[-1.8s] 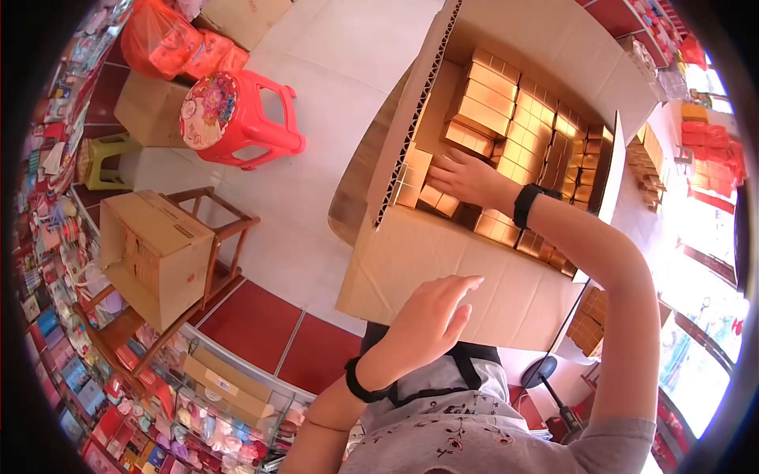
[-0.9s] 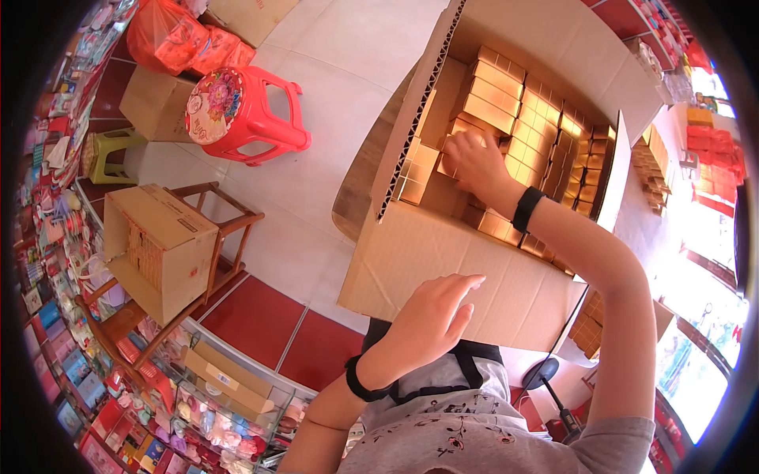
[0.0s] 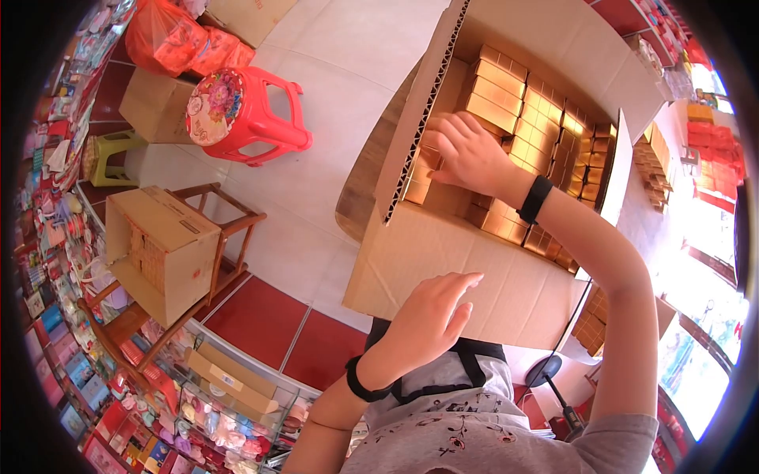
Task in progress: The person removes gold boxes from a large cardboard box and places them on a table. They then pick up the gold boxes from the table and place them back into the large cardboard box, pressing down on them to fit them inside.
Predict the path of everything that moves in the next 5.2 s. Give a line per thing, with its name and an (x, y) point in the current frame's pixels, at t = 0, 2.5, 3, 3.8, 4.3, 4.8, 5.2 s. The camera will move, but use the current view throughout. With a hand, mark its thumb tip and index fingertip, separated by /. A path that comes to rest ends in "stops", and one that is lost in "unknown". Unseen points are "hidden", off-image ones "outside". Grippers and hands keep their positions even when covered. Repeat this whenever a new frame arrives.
bunch of gold boxes: (436, 154) (422, 183) (459, 191) (454, 192) (453, 198) stops
right hand: (439, 173)/(424, 137) (428, 174)/(404, 162) (470, 209)/(459, 169) (457, 217)/(454, 168) (459, 211)/(437, 178) (450, 208)/(438, 182) (454, 207)/(435, 184)

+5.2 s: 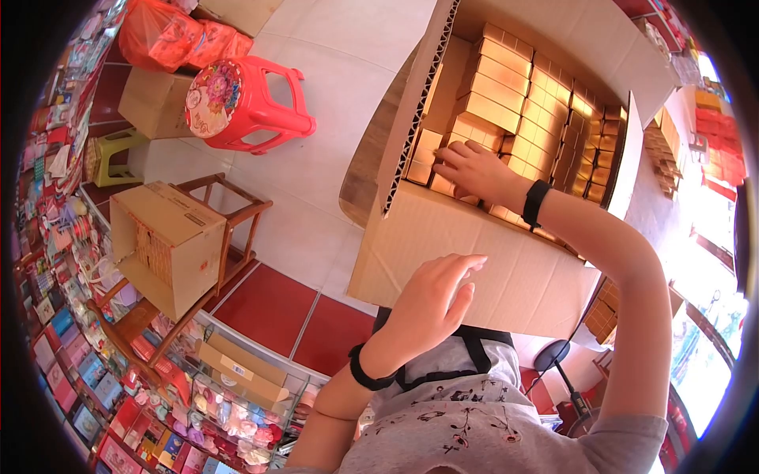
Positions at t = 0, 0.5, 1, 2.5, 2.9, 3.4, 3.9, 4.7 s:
bunch of gold boxes: (421, 155) (421, 155) (421, 155) (421, 155) (421, 155) (412, 159) (416, 158) (457, 152)
left hand: (469, 286)/(484, 259) (471, 287)/(485, 261) (471, 286)/(484, 260) (479, 287)/(493, 262) (477, 282)/(490, 256) (477, 277)/(491, 254) (481, 282)/(496, 259) (484, 289)/(501, 269)
right hand: (460, 191)/(440, 167) (465, 191)/(440, 175) (450, 157)/(440, 135) (475, 141)/(479, 122) (478, 137)/(472, 113) (419, 160)/(405, 152) (421, 151)/(405, 146) (481, 166)/(450, 120)

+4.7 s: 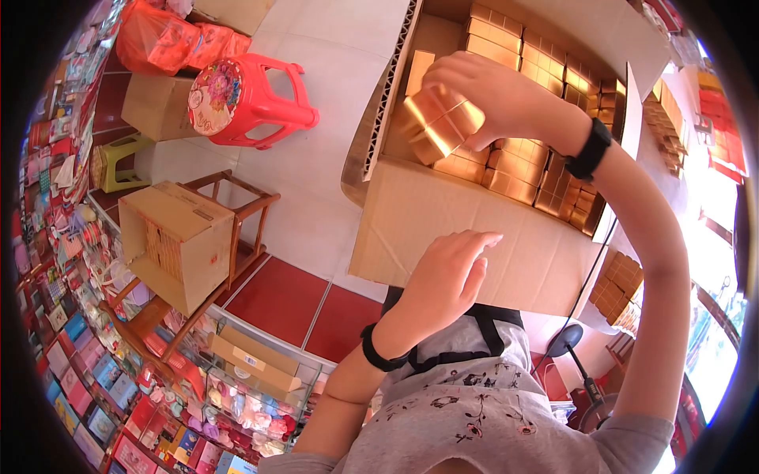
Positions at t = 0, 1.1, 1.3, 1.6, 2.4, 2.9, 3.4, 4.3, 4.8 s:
bunch of gold boxes: (442, 122) (464, 149) stops
small gold box: (420, 71) (420, 71) (420, 71) (418, 79) (482, 160) (472, 173) (468, 172) (463, 165) hidden
left hand: (481, 259)/(497, 238) (488, 274)/(503, 253) unknown
right hand: (471, 137)/(436, 94) (464, 174)/(444, 119) (459, 159)/(444, 105) (422, 82)/(419, 72) (490, 151)/(481, 131) (471, 171)/(467, 163) (462, 176)/(467, 156) (585, 395)/(618, 376) (631, 344)/(636, 346)

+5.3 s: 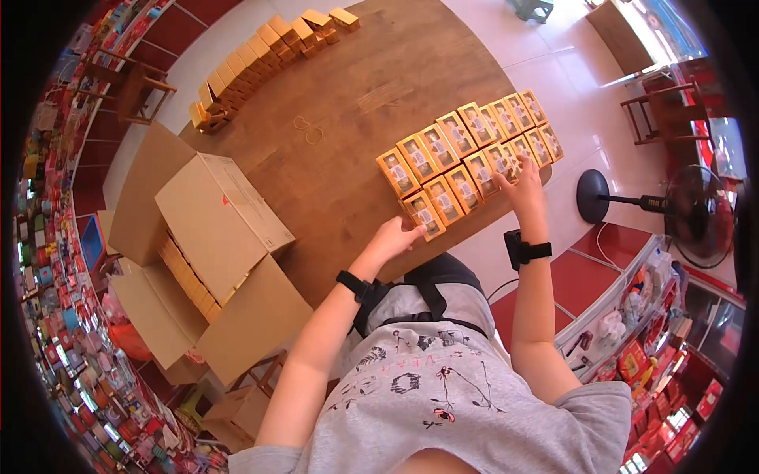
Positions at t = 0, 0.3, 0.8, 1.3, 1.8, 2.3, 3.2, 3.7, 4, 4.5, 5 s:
stack of gold window boxes: (499, 164) (501, 164) (505, 159) (485, 175) (484, 169) (495, 165) (476, 180) (482, 189) (485, 190) (480, 194) (491, 182)
left hand: (425, 228)/(413, 228) (425, 223)/(414, 231) (426, 223)/(417, 229) (427, 224)/(416, 228) (428, 225)/(417, 230) (427, 224)/(417, 229) (426, 225)/(416, 227) (443, 210)/(444, 203) (470, 197)/(461, 187) (476, 202)/(463, 183) (475, 209)/(461, 189)
right hand: (497, 176)/(518, 159) (495, 175)/(511, 158) (501, 172)/(511, 162) (486, 187)/(499, 172) (475, 186)/(492, 152) (486, 185)/(504, 145) (465, 201)/(482, 158) (492, 165)/(489, 158) (491, 170)/(477, 165) (482, 179)/(470, 171) (487, 176)/(471, 177)

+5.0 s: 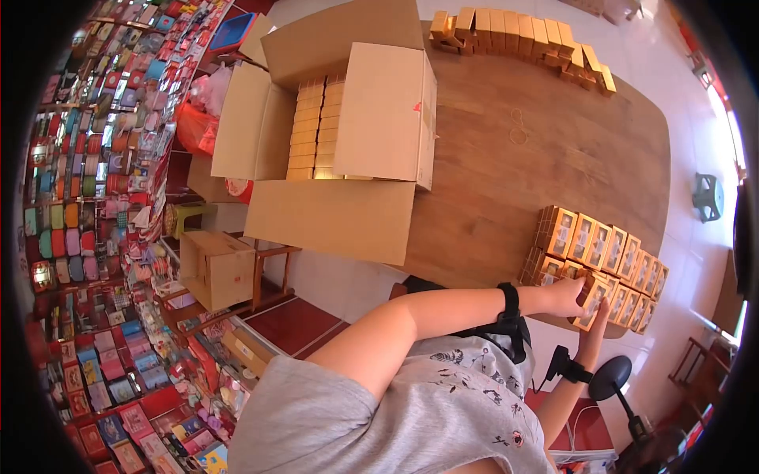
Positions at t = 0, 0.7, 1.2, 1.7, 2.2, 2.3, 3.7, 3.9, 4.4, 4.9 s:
stack of gold window boxes: (589, 301) (590, 301) (595, 302) (601, 307) (441, 233) (359, 206) (266, 101) (260, 104) (268, 110) (262, 109)
left hand: (584, 314)/(586, 291) (576, 318)/(590, 282) (581, 320)/(594, 284) (584, 327)/(599, 269) (430, 264)/(448, 183) (351, 240)/(376, 163) (235, 158)/(232, 146) stops
right hand: (606, 299)/(594, 287) (601, 297)/(596, 282) (603, 300)/(607, 283) (614, 314)/(605, 286) (483, 264)/(471, 226) (393, 236)/(415, 198) (270, 112)/(271, 80) (272, 115)/(263, 85) (282, 120)/(269, 94) (277, 116)/(261, 93)

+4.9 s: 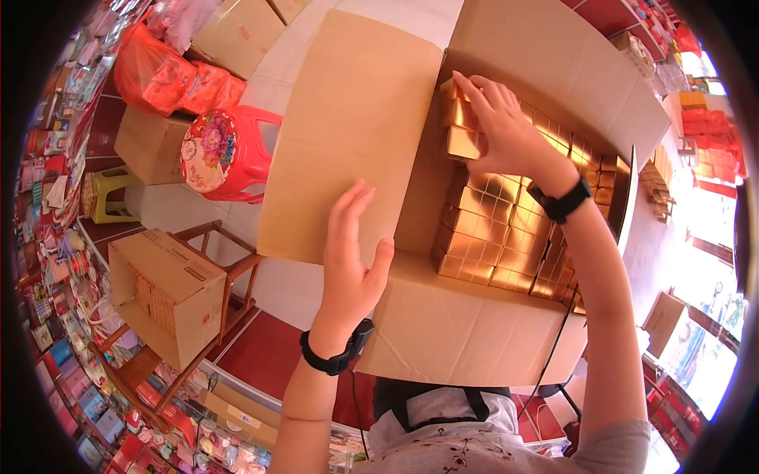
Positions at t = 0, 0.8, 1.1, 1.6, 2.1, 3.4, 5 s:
stack of gold window boxes: (465, 121) (536, 133) (543, 131) stops
gold window box: hidden (518, 160) (495, 145) (463, 87) (448, 89) (420, 164) (408, 237)
left hand: (388, 235)/(373, 191) (387, 235)/(375, 194) (389, 238)/(378, 199) (387, 240)/(380, 201) (387, 238)/(382, 199) (389, 238)/(391, 204) unknown
right hand: (475, 151)/(463, 76) (527, 179)/(540, 155) (503, 159)/(517, 155) (462, 96)/(472, 92) (456, 99)/(455, 98) (435, 171)/(434, 163) (417, 250)/(425, 242)

